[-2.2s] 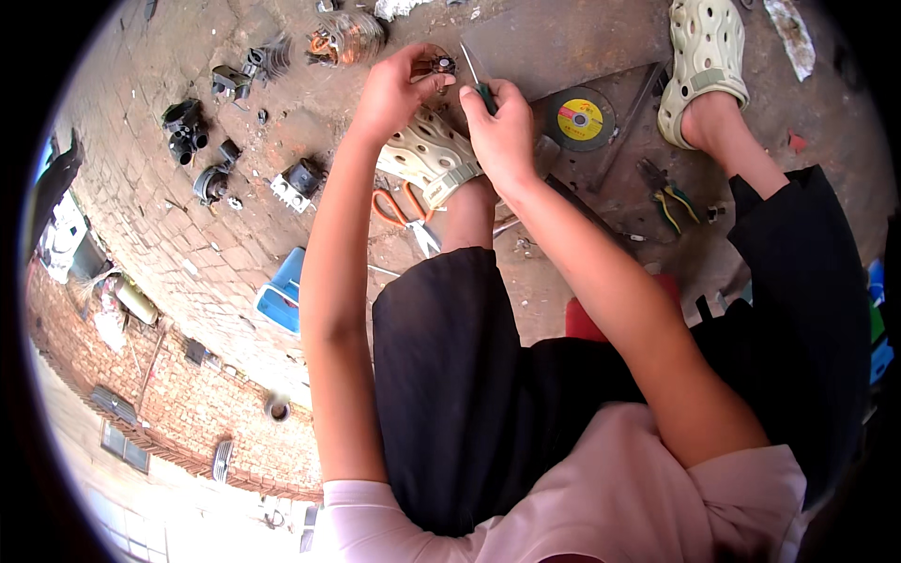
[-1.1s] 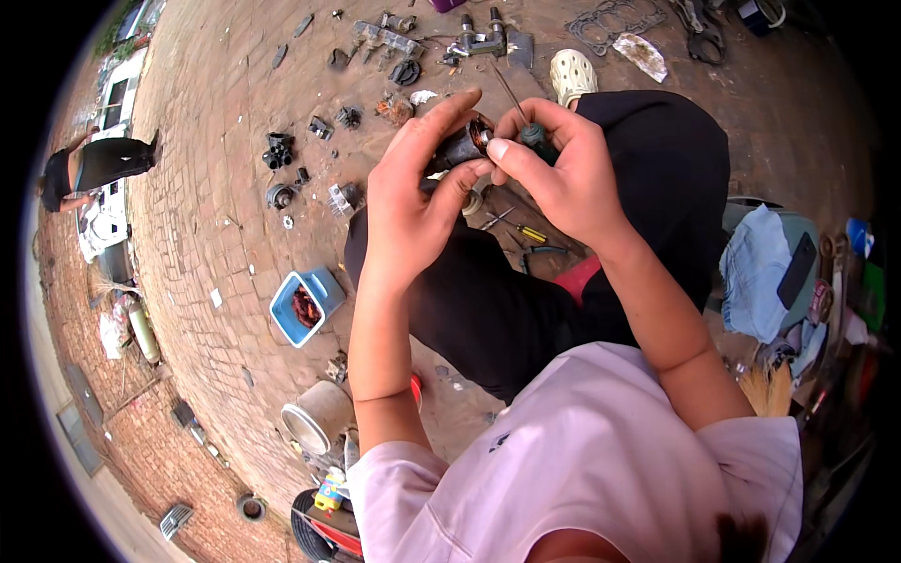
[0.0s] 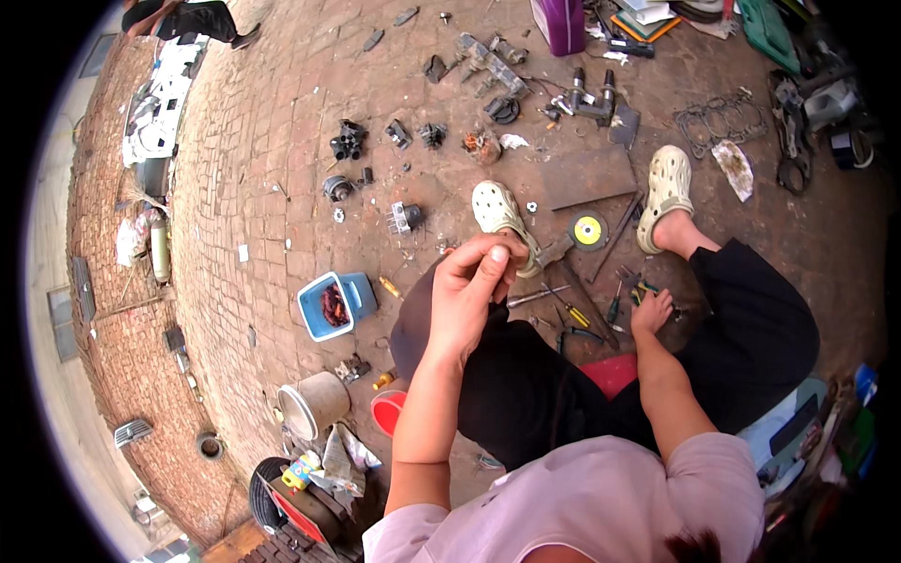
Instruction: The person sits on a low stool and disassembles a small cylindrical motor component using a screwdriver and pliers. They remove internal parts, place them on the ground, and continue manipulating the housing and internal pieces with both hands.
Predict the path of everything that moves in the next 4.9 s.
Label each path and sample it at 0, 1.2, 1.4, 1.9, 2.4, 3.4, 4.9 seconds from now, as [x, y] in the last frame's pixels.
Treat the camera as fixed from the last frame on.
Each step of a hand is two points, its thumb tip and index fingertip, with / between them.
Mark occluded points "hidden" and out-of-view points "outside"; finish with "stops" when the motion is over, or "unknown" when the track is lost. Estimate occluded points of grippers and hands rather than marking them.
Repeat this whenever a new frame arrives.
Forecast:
small cylindrical motor rotor with copper windings: hidden [575, 256] [580, 261] [571, 248] [589, 256] [595, 272] [574, 316]
pliers with green and yellow handles: [641, 286] [646, 318] [655, 358] [629, 361] [650, 337] [634, 342] [631, 396]
left hand: [503, 250]/[519, 253] [604, 280]/[606, 220] [591, 277]/[614, 226] [579, 262]/[587, 218] [588, 268]/[602, 228] [589, 279]/[610, 246] [582, 335]/[635, 281]
right hand: [636, 306]/[648, 296] [639, 356]/[634, 322] [644, 402]/[641, 372] [649, 399]/[634, 408] [638, 375]/[627, 359] [637, 376]/[640, 375] [629, 429]/[619, 427]

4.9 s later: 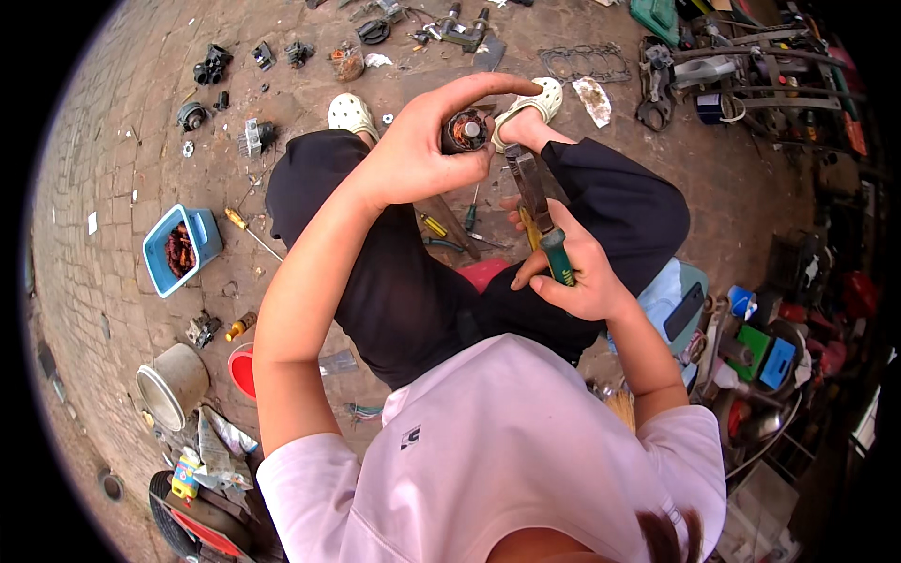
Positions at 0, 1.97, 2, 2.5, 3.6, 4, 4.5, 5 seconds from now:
small cylindrical motor rotor with copper windings: [466, 131] [427, 101] [429, 101] [451, 88] [442, 92] [442, 92] [410, 72] [405, 67]
green-handled screwdriver: [472, 211] [481, 141] [494, 133] [534, 146] [511, 112] [510, 114] [481, 130] [460, 114]
pliers with green and yellow handles: [541, 218] [529, 203] stops
left hand: [476, 152]/[529, 90] [462, 114]/[450, 101] [465, 115]/[453, 102] [480, 103]/[474, 87] [453, 108]/[464, 88] [461, 104]/[463, 90] [434, 77]/[427, 68] [419, 63]/[418, 55]
right hand: [539, 280]/[526, 281] [478, 161]/[484, 157] [485, 153]/[490, 143] [529, 167]/[523, 133] [523, 174]/[512, 131] [521, 173]/[512, 135] [464, 147]/[468, 111] [462, 123]/[460, 138]

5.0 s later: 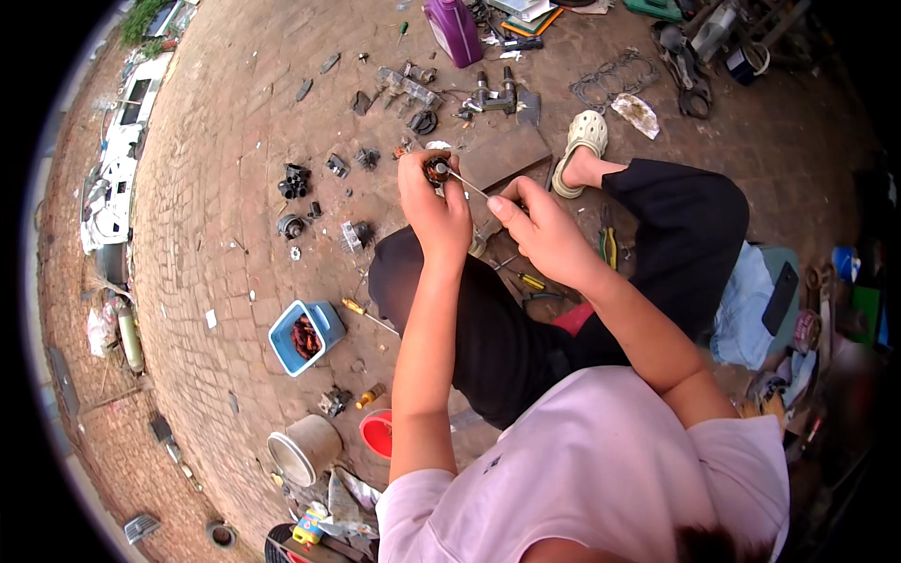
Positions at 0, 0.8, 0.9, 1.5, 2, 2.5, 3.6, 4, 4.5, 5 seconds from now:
small cylindrical motor rotor with copper windings: [436, 170] [437, 177] [435, 175] [435, 182] [446, 188] [458, 189] [449, 196] [439, 202] [430, 197] [428, 198]
green-handled screwdriver: [486, 197] [487, 204] [481, 202] [482, 199] [494, 203] [487, 198] [517, 215] [496, 224] [475, 220] [472, 214]
left hand: [446, 163]/[442, 158] [450, 165]/[444, 165] [451, 164]/[444, 163] [457, 176]/[445, 171] [471, 187]/[456, 184] [485, 190]/[471, 188] [481, 195]/[464, 189] [472, 191]/[445, 204] [464, 179]/[446, 199] [457, 181]/[437, 201]
right hand: [494, 201]/[501, 211] [495, 211]/[484, 231] [486, 211]/[479, 221] [490, 210]/[490, 216] [502, 213]/[499, 219] [491, 208]/[487, 212] [510, 221]/[512, 212] [493, 231]/[494, 229] [482, 229]/[478, 231] [480, 225]/[479, 218]

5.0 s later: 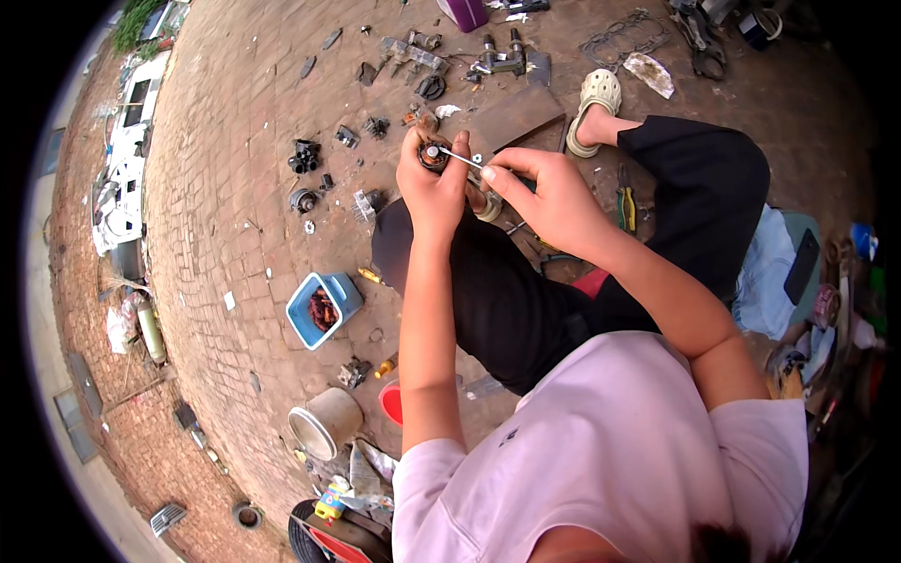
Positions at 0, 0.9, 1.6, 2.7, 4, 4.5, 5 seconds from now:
small cylindrical motor rotor with copper windings: [434, 155] [452, 155] [428, 138] [444, 127] [469, 150] [482, 159] [500, 178]
green-handled screwdriver: [480, 167] [483, 141] [575, 189] hidden [550, 208] stops
pliers with green and yellow handles: [625, 201] [625, 201] [625, 201] [631, 185] [542, 168] [557, 172] [580, 179]
left hand: [463, 136]/[444, 157] [470, 148]/[454, 139] [456, 122]/[437, 131] [464, 122]/[445, 127] [492, 153]/[490, 132] [483, 171]/[503, 141] [496, 185]/[524, 159]
right hand: [488, 178]/[488, 172] [473, 157]/[478, 137] [564, 195]/[569, 190] [619, 203]/[626, 204] [603, 211]/[602, 196] [623, 205]/[599, 177] [641, 197]/[618, 173]

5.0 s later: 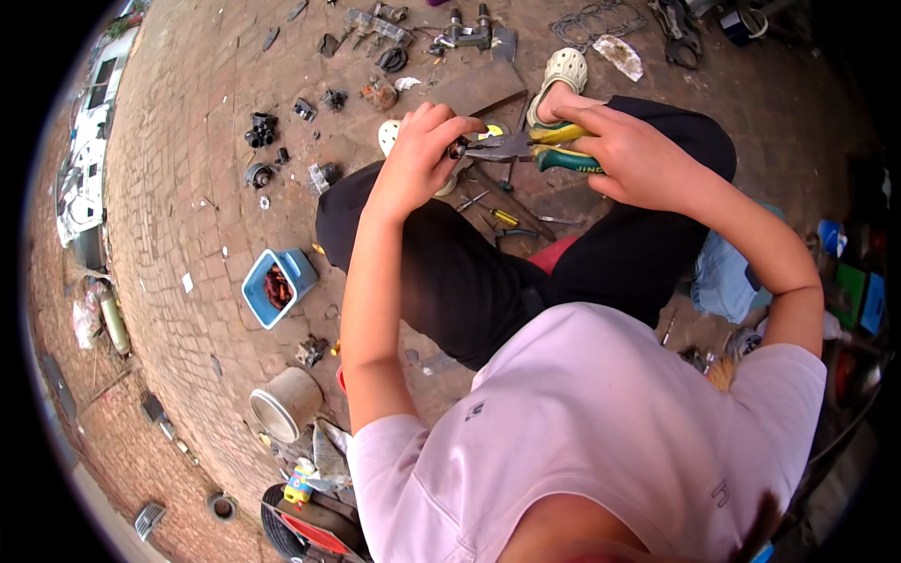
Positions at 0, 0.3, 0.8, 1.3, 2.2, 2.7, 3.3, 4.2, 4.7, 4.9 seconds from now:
small cylindrical motor rotor with copper windings: [456, 148] [459, 148] [456, 151] [443, 141] [442, 140] [449, 146] [449, 153] [416, 136] [440, 136] [437, 133]
pliers with green and yellow handles: [532, 145] [529, 147] [522, 154] [523, 149] [520, 142] [514, 150] [509, 164] [544, 140] [557, 174] [552, 159]
left hand: [452, 155]/[482, 129] [457, 158]/[483, 132] [451, 161]/[476, 132] [454, 156]/[471, 121] [441, 151]/[468, 116] [445, 157]/[468, 128] [437, 163]/[455, 131] [466, 131]/[461, 109] [478, 141]/[474, 120] [471, 136]/[467, 119]
right hand: [601, 173]/[579, 148] [591, 174]/[589, 153] [575, 186]/[574, 166] [582, 182]/[572, 157] [577, 172]/[572, 150] [574, 167]/[573, 157] [545, 186]/[555, 156] [555, 182]/[554, 162] [549, 190]/[549, 192] [544, 180]/[553, 182]

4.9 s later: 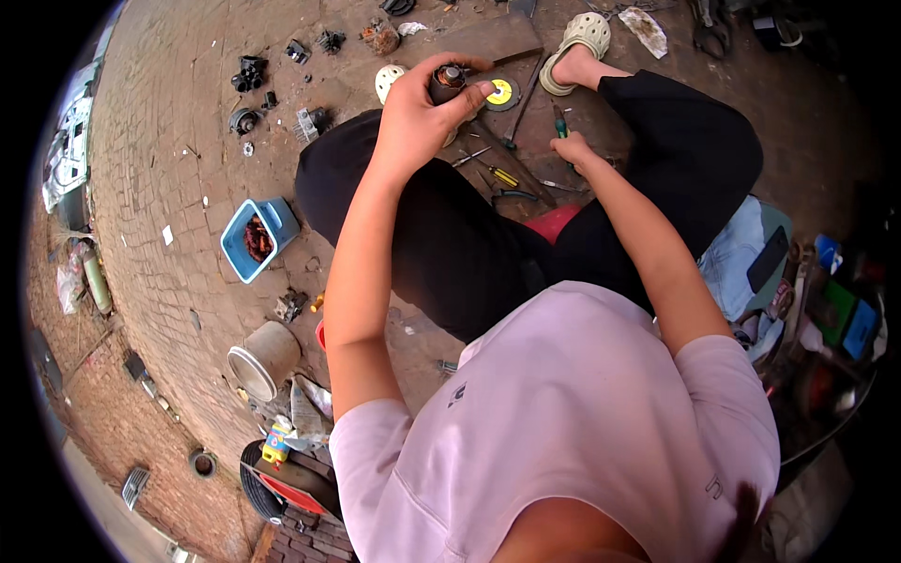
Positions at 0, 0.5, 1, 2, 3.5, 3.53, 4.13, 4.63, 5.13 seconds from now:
small cylindrical motor rotor with copper windings: [448, 82] [358, 87] [378, 85] [411, 71] [395, 91] [390, 91] [377, 93] [375, 91] [384, 112]
green-handled screwdriver: [510, 141] [508, 141] [516, 134] [397, 32] [480, 93] [475, 95] [461, 110] [453, 115] [499, 119]
pliers with green and yellow handles: [560, 124] [559, 144] stops
left hand: [487, 89]/[484, 70] [408, 72]/[403, 65] [419, 72]/[410, 66] [441, 68]/[438, 57] [429, 73]/[418, 92] [425, 73]/[414, 93] [409, 78]/[393, 102] [407, 71]/[388, 100] [423, 79]/[403, 101]
right hand: [548, 144]/[557, 147] [519, 157]/[529, 153] [522, 140]/[534, 149] [527, 95]/[526, 66] [473, 127]/[461, 91] [470, 130]/[457, 92] [451, 137]/[446, 102] [445, 141]/[442, 103] [489, 149]/[475, 115]

